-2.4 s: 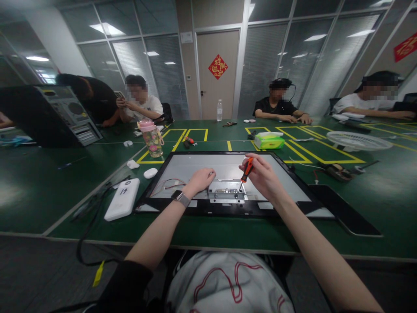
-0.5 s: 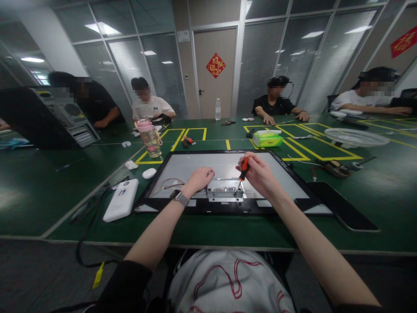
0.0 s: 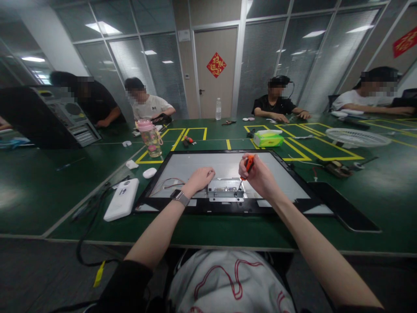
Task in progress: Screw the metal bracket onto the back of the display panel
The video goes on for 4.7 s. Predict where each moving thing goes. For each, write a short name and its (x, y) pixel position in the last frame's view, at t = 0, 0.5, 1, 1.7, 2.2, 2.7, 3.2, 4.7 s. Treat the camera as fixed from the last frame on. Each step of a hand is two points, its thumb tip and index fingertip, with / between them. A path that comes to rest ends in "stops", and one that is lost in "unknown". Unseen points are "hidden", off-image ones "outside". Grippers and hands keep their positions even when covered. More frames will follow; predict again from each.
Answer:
right hand: (253, 155)/(245, 158) (256, 152)/(244, 163) (242, 161)/(240, 160) (252, 156)/(246, 152) (255, 154)/(253, 152) (252, 155)/(247, 153) (246, 160)/(243, 153) (251, 158)/(244, 153)

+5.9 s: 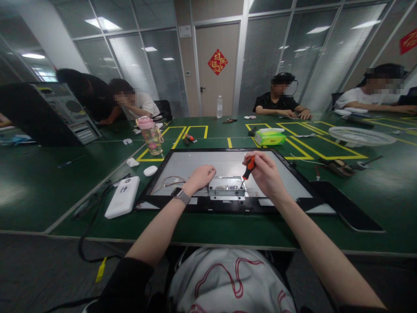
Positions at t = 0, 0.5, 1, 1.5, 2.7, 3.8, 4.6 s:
right hand: (254, 157)/(250, 156) (254, 156)/(251, 157) (255, 156)/(251, 159) (257, 151)/(248, 158) (245, 153)/(242, 158) (246, 158)/(252, 160) (247, 153)/(240, 155)

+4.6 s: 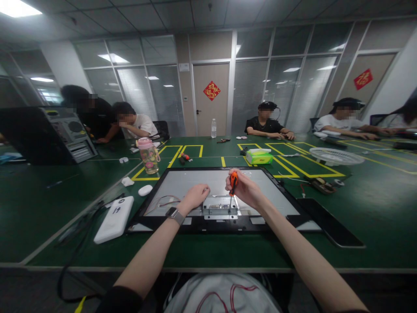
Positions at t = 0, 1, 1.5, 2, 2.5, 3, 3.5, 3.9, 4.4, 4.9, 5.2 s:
right hand: (237, 173)/(231, 174) (242, 167)/(233, 183) (240, 169)/(234, 182) (241, 170)/(235, 180) (242, 168)/(235, 180) (243, 166)/(238, 185) (245, 166)/(239, 184) stops

